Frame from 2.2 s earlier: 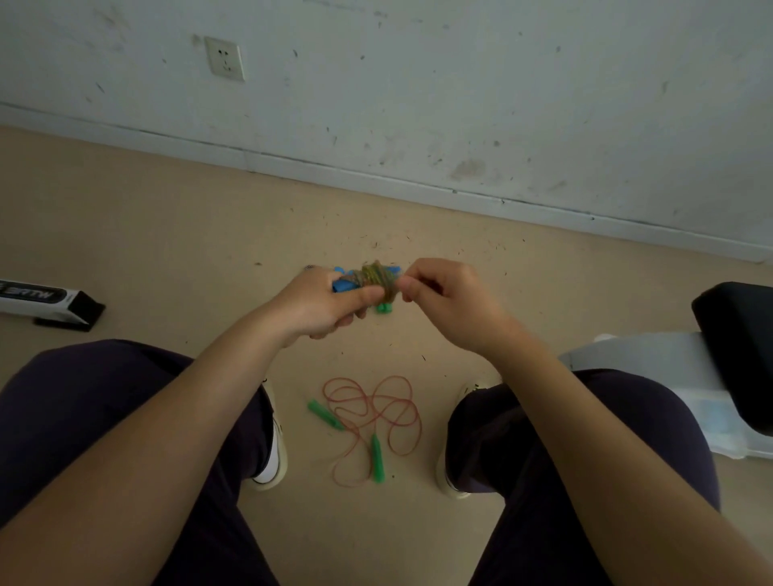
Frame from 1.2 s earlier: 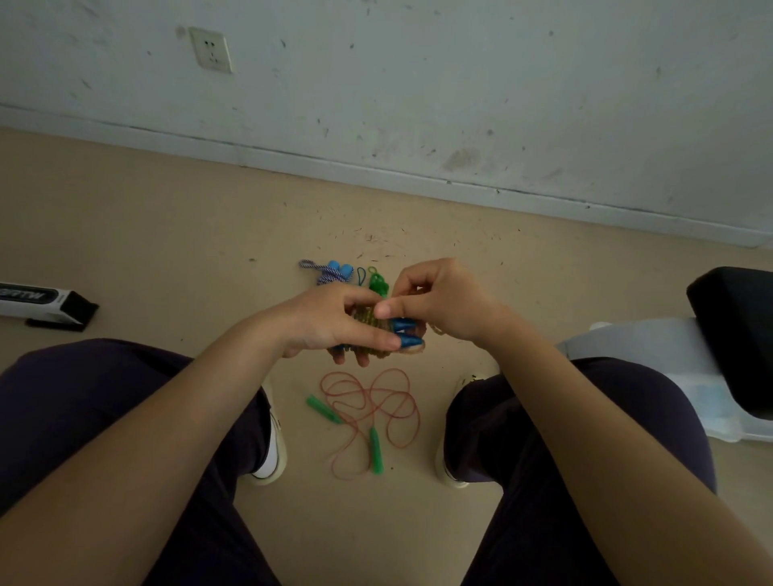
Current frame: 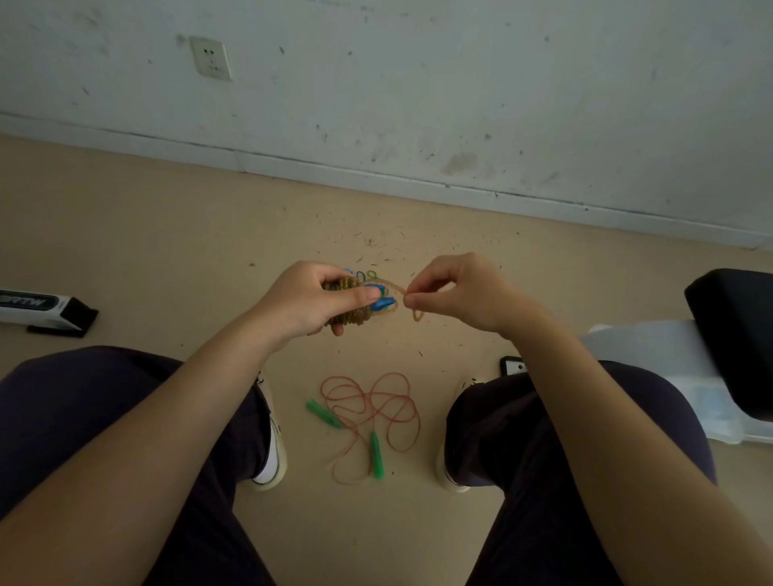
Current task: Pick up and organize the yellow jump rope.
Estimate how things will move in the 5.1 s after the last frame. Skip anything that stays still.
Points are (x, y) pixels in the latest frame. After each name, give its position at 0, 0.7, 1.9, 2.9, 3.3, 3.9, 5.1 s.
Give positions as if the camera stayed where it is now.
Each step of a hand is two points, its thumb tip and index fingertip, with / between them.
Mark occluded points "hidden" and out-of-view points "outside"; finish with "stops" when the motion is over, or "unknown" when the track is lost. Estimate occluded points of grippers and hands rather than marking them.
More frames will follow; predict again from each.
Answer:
yellow jump rope with blue handles: (358, 298) (359, 297) (359, 303) (350, 297) (345, 291) (339, 287) (352, 295)
left hand: (379, 288)/(371, 290) (383, 286)/(376, 281) (385, 294)/(378, 288) (377, 288)/(367, 281) (371, 282)/(360, 278) (369, 277)/(358, 274) (380, 289)/(370, 280)
right hand: (405, 298)/(408, 297) (400, 276)/(398, 283) (404, 250)/(394, 268) (423, 242)/(399, 259) (400, 269)/(408, 287) (399, 310)/(407, 302) (387, 289)/(394, 285)

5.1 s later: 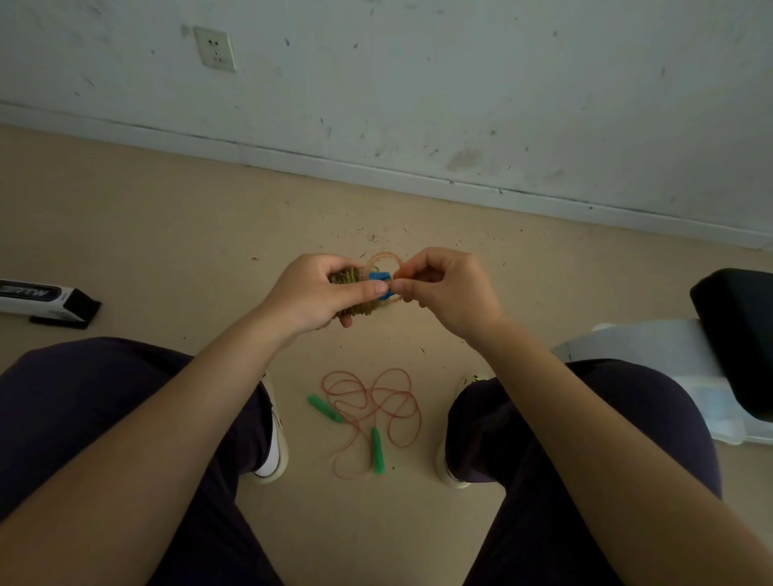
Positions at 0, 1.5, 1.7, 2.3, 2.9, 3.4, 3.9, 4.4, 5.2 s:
left hand: (386, 284)/(376, 275) (392, 287)/(390, 273) (391, 289)/(386, 274) (392, 293)/(382, 269) (396, 306)/(386, 280) (393, 316)/(383, 286) (390, 307)/(380, 279) (391, 306)/(381, 281) (396, 301)/(391, 276)
right hand: (393, 285)/(400, 281) (389, 283)/(393, 288) (394, 282)/(395, 280) (400, 281)/(407, 277) (399, 289)/(413, 284) (391, 304)/(399, 297) (394, 291)/(408, 289) (399, 286)/(402, 279) (389, 277)/(390, 304)

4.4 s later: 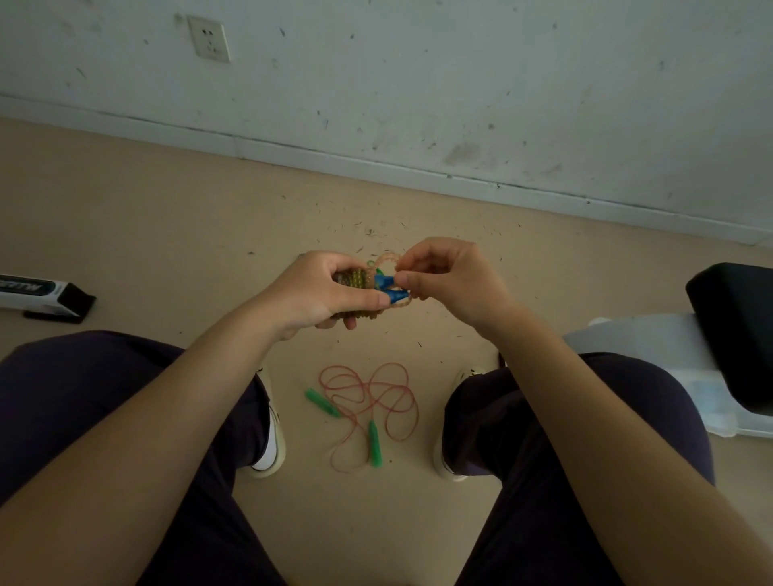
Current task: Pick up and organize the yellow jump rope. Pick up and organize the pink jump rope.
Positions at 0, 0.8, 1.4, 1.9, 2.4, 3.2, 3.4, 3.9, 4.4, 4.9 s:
yellow jump rope with blue handles: (362, 289) (363, 285) (363, 281) (352, 278) (345, 250) (381, 308) stops
pink jump rope with green handles: (367, 406) (367, 406) (367, 406) (367, 406) (367, 406) (367, 406) (367, 406) (359, 400) (370, 333) (392, 297)
left hand: (388, 299)/(378, 275) (393, 294)/(388, 269) (393, 281)/(377, 273) (387, 277)/(365, 267) (368, 248)/(358, 234) (353, 308)/(334, 300) (337, 343)/(319, 343) (346, 389)/(331, 372) (371, 328)/(349, 306) (380, 239)/(371, 246)
right hand: (396, 279)/(399, 273) (386, 270)/(388, 298) (411, 253)/(444, 251) (414, 232)/(444, 248) (393, 200)/(425, 209) (380, 292)/(397, 287) (383, 329)/(399, 328) (382, 391)/(392, 385) (383, 313)/(383, 311) (443, 214)/(437, 215)

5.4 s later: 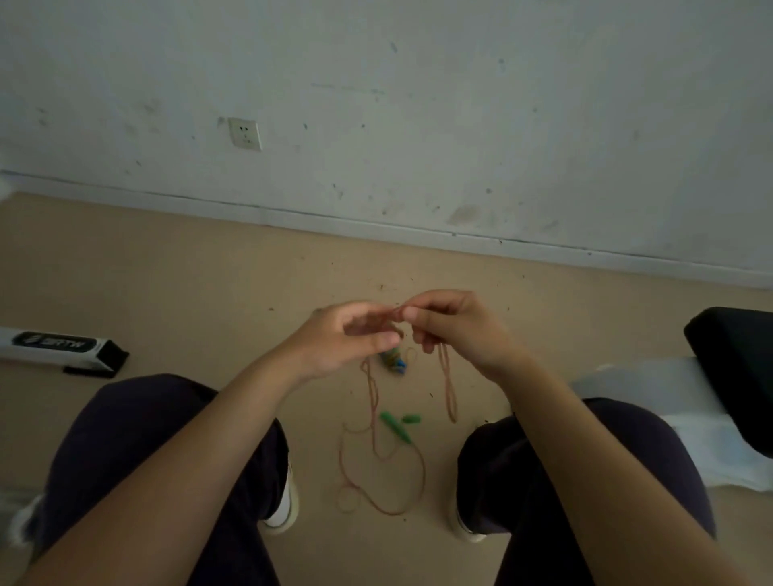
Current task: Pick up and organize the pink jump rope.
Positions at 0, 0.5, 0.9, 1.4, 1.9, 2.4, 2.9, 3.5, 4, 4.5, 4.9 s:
pink jump rope with green handles: (384, 393) (376, 386) (343, 424) (362, 378) (369, 367) (374, 354) (362, 377) (358, 377) (358, 382) (365, 384) (372, 383)
left hand: (400, 342)/(399, 322) (385, 322)/(383, 344) (360, 321)/(365, 341) (354, 322)/(356, 334) (363, 320)/(366, 338) (357, 318)/(361, 336) (362, 320)/(361, 339) (366, 330)/(365, 350) (372, 327)/(373, 346) (375, 318)/(380, 335) (392, 317)/(397, 330)
right hand: (407, 315)/(399, 317) (406, 330)/(409, 292) (406, 322)/(419, 273) (421, 307)/(425, 303) (429, 297)/(432, 290) (439, 285)/(437, 285) (411, 304)/(409, 307) (386, 325)/(391, 322) (382, 337)/(385, 332) (393, 323)/(395, 321) (397, 324)/(398, 318)

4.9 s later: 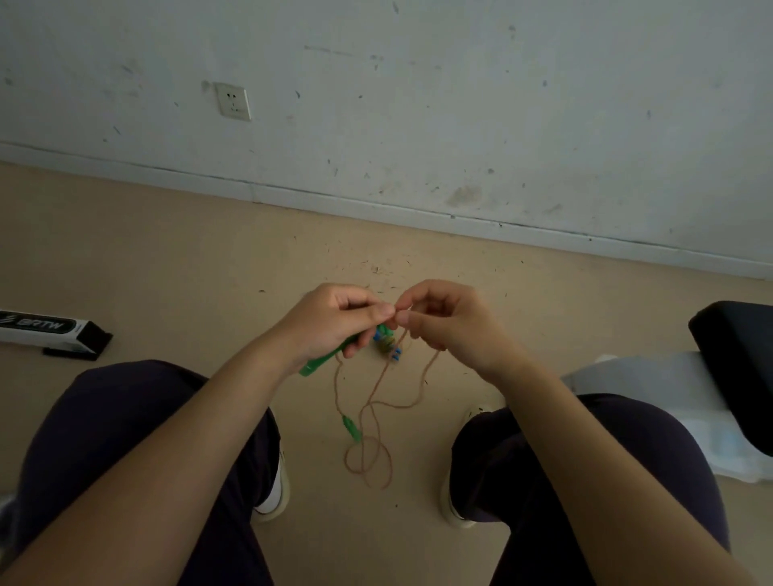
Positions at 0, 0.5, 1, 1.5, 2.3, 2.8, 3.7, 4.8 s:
pink jump rope with green handles: (370, 381) (370, 378) (374, 379) (371, 375) (371, 364) (382, 351) (394, 342) (390, 323)
left hand: (392, 309)/(397, 324) (395, 307)/(400, 322) (394, 308)/(399, 325) (396, 307)/(400, 324) (387, 302)/(391, 322) (386, 341)/(384, 326) (392, 344)/(384, 349) (373, 299)/(375, 311)
right hand: (397, 317)/(398, 310) (403, 319)/(403, 309) (402, 315)/(402, 308) (398, 320)/(399, 305) (404, 313)/(407, 302) (412, 311)/(413, 311) (414, 303)/(414, 302) (450, 277)/(466, 270)

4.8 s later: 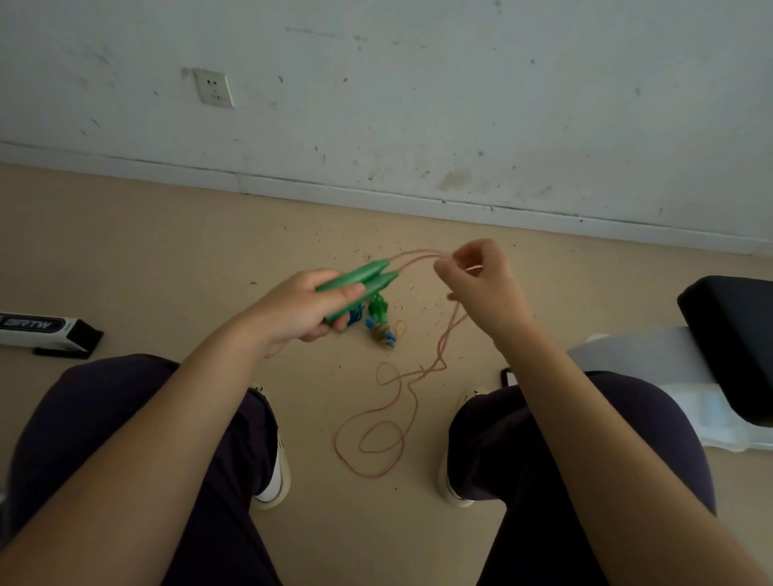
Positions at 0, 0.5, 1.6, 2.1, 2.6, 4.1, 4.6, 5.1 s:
pink jump rope with green handles: (380, 308) (382, 318) (369, 300) (367, 290) (377, 316) (376, 333) (375, 301) (373, 295)
left hand: (362, 285)/(365, 297) (380, 304)/(387, 309) (367, 291)/(354, 306) (356, 276)/(350, 296) (376, 307)/(368, 328) (389, 334)/(364, 341) (369, 297)/(357, 315) (366, 282)/(367, 311)
right hand: (439, 260)/(455, 252) (399, 277)/(396, 280) (394, 310)/(399, 308) (412, 257)/(424, 264) (405, 267)/(405, 265) (388, 306)/(387, 304) (400, 278)/(439, 233) (419, 255)/(436, 252)

